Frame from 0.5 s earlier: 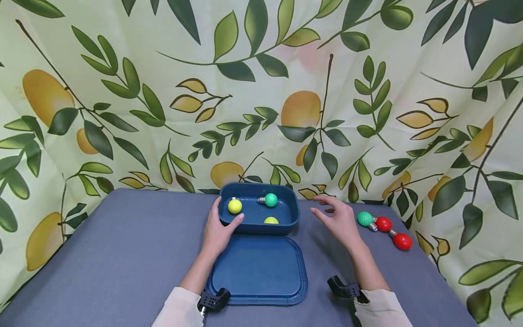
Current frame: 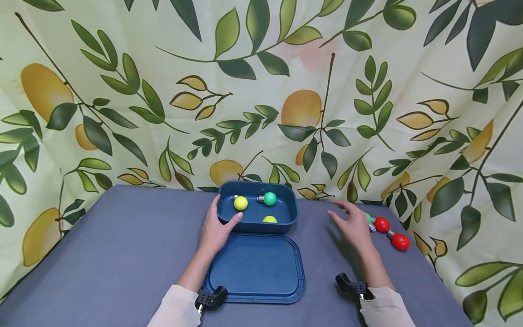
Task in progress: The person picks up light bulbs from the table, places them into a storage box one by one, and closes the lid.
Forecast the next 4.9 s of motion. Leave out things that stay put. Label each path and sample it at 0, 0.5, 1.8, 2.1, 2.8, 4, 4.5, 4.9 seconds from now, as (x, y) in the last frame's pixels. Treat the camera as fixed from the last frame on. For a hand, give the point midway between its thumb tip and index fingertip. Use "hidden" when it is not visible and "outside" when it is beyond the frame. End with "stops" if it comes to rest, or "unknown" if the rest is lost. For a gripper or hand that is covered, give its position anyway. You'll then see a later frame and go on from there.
green light bulb: (369, 221) (361, 219) (354, 218) (347, 221) (341, 227) stops
right hand: (335, 208) (354, 212) (353, 215) (345, 217) (336, 219) (339, 226) stops

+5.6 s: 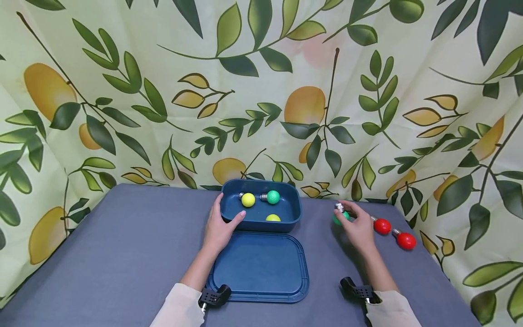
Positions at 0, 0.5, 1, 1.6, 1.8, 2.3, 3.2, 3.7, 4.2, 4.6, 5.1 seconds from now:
green light bulb: (342, 216) (321, 207) (295, 199) (269, 200) (266, 200) (264, 202) (261, 201) (253, 198) stops
right hand: (341, 207) (327, 198) (297, 191) (272, 195) (267, 195) (264, 197) (268, 191) (306, 198) (356, 209) (371, 212) (377, 221)

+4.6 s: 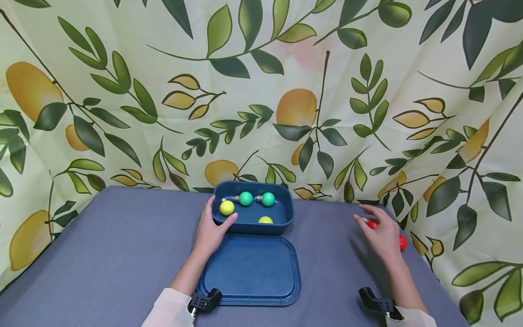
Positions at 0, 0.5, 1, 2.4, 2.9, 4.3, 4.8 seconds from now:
red light bulb: (371, 224) (372, 226) (368, 225) (363, 233) (365, 232) (297, 201) (269, 198)
right hand: (362, 213) (368, 222) (369, 224) (361, 227) (363, 226) (300, 194) (271, 192)

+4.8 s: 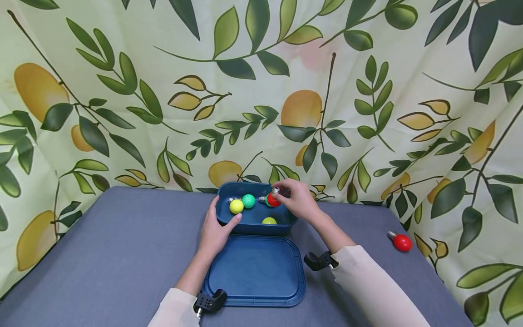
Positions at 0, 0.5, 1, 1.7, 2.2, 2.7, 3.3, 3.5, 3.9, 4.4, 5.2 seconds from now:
red light bulb: (274, 199) (266, 201) (262, 204) stops
red light bulb: (401, 243) (401, 243) (401, 243) (401, 243) (401, 243) (401, 243) (401, 243) (396, 237) (391, 237) (379, 235) (360, 234)
right hand: (275, 192) (266, 195) (262, 199) (278, 196) (321, 207) (362, 220) (393, 230) (392, 232) (391, 233) (378, 234) (355, 232)

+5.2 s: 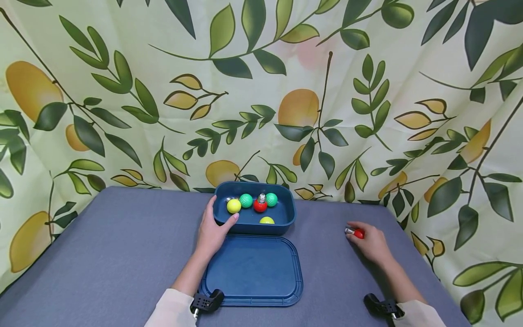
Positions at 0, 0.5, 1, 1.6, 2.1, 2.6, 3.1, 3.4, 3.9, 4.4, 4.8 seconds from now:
red light bulb: (357, 233) (350, 225) (331, 220) (304, 207) (283, 206) (277, 207) (276, 209) (276, 209) (268, 213) stops
right hand: (352, 232) (344, 218) (329, 213) (306, 199) (285, 199) (277, 200) (276, 203) (276, 203) (284, 201) (297, 217) (299, 244)

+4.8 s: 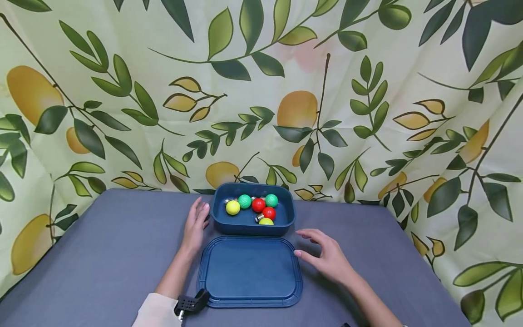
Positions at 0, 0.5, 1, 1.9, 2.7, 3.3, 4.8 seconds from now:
blue plastic box lid: (250, 272) (250, 272) (250, 272) (253, 270) (256, 259) (262, 251) (261, 196)
left hand: (205, 203) (202, 234) (214, 271) (215, 273) (210, 253) (213, 240) (230, 189)
right hand: (299, 244) (303, 259) (301, 277) (300, 274) (305, 256) (307, 243) (302, 194)

